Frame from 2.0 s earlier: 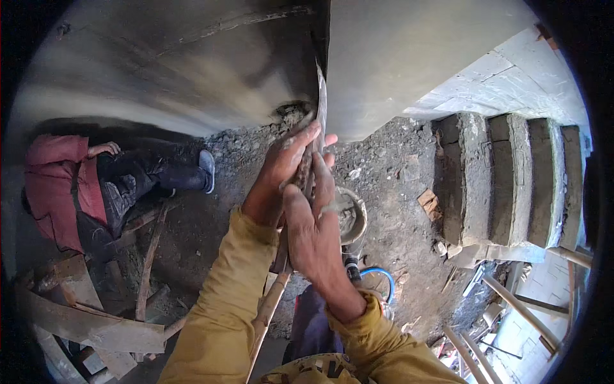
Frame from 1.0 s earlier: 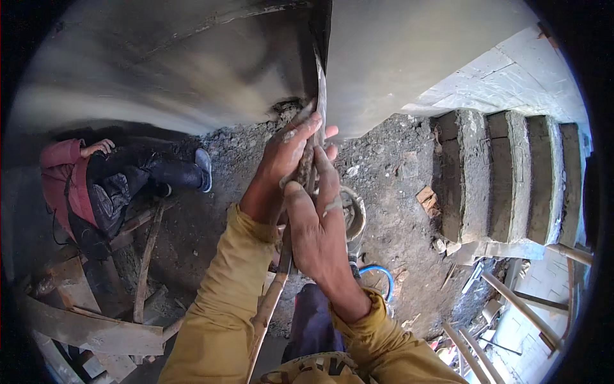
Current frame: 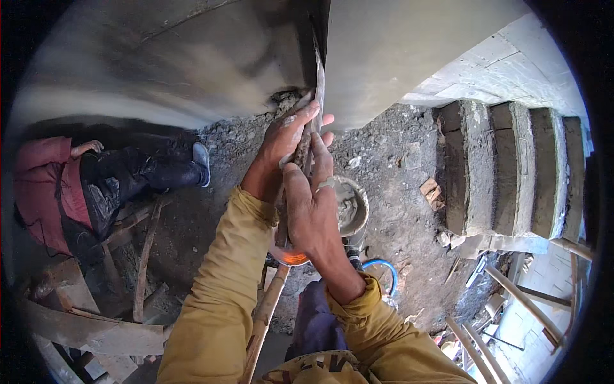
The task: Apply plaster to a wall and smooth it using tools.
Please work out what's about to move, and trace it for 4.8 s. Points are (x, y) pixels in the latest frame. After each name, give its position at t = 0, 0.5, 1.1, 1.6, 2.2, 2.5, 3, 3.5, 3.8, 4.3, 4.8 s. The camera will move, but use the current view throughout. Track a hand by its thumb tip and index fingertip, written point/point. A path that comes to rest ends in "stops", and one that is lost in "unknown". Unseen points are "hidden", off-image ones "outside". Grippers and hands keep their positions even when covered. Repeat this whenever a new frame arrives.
curved metal sickle blade: (313, 125) (312, 129) (311, 131) (304, 157) (331, 188) (365, 177) (388, 209) (352, 120) (303, 27) (296, 24) (296, 48)
left hand: (315, 103)/(319, 100) (315, 110)/(319, 102) (313, 108)/(318, 108) (299, 143)/(302, 131) (326, 180)/(333, 177) (348, 179)/(350, 174) (378, 200)/(373, 194) (351, 120)/(354, 107) (303, 38)/(313, 21) (301, 40)/(305, 24) (302, 59)/(307, 46)
right hand: (293, 167)/(317, 139) (294, 172)/(314, 140) (297, 161)/(315, 138) (304, 205)/(312, 185) (361, 245)/(354, 212) (409, 208)/(386, 183) (434, 211)/(406, 186) (359, 100)/(333, 116) outside outside/(246, 6) (257, 17)/(260, 36)

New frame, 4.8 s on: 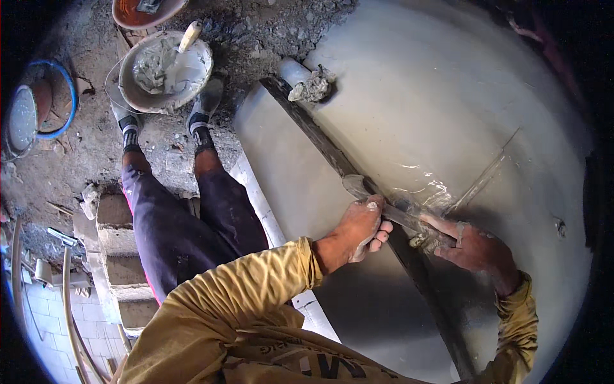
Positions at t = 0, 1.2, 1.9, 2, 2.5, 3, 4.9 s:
curved metal sickle blade: (395, 215) (410, 240) (379, 195) (386, 207) (411, 244) (392, 214) (367, 179)
left hand: (380, 200)/(384, 211) (397, 224)/(402, 241) (362, 183)/(368, 194) (369, 191)/(377, 207) (397, 228)/(403, 250) (376, 200)/(382, 220) (351, 168)/(358, 184)
right hand: (440, 252)/(425, 214) (450, 285)/(441, 241) (425, 236)/(410, 196) (432, 246)/(419, 204) (458, 287)/(446, 241) (443, 254)/(427, 209) (419, 214)/(398, 174)

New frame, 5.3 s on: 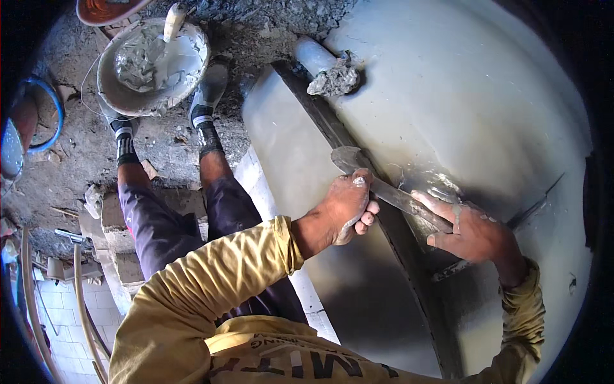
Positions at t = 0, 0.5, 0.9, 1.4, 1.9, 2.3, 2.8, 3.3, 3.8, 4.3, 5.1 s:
curved metal sickle blade: (386, 192) (360, 154) (340, 128) (314, 100) (301, 77) (308, 82) (333, 119) (305, 85) (300, 85) (297, 75) (292, 76)
left hand: (368, 177)/(375, 186) (343, 143)/(345, 153) (326, 113)/(328, 126) (297, 102)/(298, 129) (198, 152)/(200, 177) (150, 168)/(152, 183) (138, 176)/(132, 175) (141, 176)/(135, 174) stops
right hand: (437, 243)/(421, 194) (404, 199)/(392, 154) (378, 165)/(368, 127) (348, 132)/(343, 101) (322, 99)/(318, 77) (331, 108)/(334, 84) (366, 162)/(369, 126) (326, 111)/(335, 92) (323, 108)/(326, 85) (318, 96)/(321, 76) (309, 96)/(316, 75)

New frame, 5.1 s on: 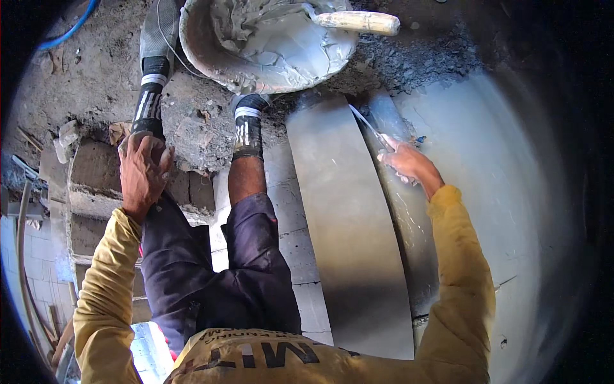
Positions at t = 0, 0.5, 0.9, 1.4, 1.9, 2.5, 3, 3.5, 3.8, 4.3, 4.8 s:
curved metal sickle blade: (371, 128) (370, 116) (392, 180) (395, 204) (408, 230) (412, 254) (422, 334) (419, 306) (416, 288) (407, 247) (401, 219)
left hand: (169, 151)/(157, 146) (171, 151)/(161, 145) (167, 147)/(153, 140) (162, 143)/(149, 139) (164, 142)/(154, 136) (123, 154)/(119, 149) (109, 147)/(105, 146) (96, 158)/(92, 162) (94, 158)/(91, 163) (102, 185)/(98, 191) (105, 192)/(99, 198)
right hand: (382, 159)/(388, 137) (376, 142)/(383, 130) (404, 226)/(411, 199) (406, 249)/(415, 218) (422, 282)/(431, 248) (421, 295)/(429, 265) (424, 373)/(435, 343) (421, 342)/(432, 310) (419, 330)/(428, 297) (413, 286)/(421, 254) (407, 257)/(413, 226)

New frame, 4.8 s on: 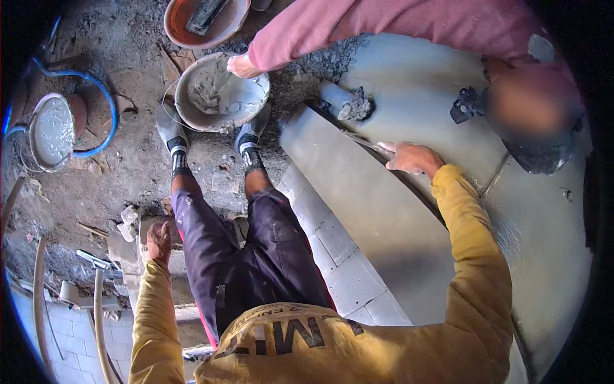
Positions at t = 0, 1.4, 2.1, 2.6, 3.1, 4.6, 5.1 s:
curved metal sickle blade: (368, 144) (369, 144) (345, 140) (263, 209) (269, 200) (311, 116) (294, 106)
left hand: (167, 222)/(164, 231) (156, 236)/(153, 243) (121, 212)/(119, 218) (256, 209)/(242, 203) (228, 199)/(235, 189) (255, 39)/(231, 35) (214, 36)/(192, 33)
right hand: (394, 167)/(386, 144) (392, 167)/(388, 145) (337, 169)/(343, 167) (264, 260)/(265, 255) (277, 271)/(259, 258) (302, 79)/(309, 89) (284, 83)/(287, 83)

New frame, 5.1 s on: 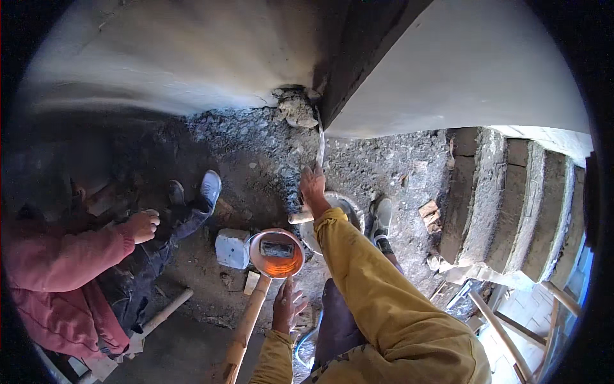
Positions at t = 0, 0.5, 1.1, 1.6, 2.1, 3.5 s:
left hand: (287, 284)/(289, 280) (288, 286)/(289, 282) (297, 294)/(299, 291) (282, 314)/(285, 313) (288, 315)/(289, 315) (289, 320)/(289, 320)
right hand: (304, 175)/(303, 168) (305, 162)/(299, 158) (314, 159)/(314, 159) (296, 166)/(295, 160) (296, 172)/(298, 167) (302, 172)/(304, 159)

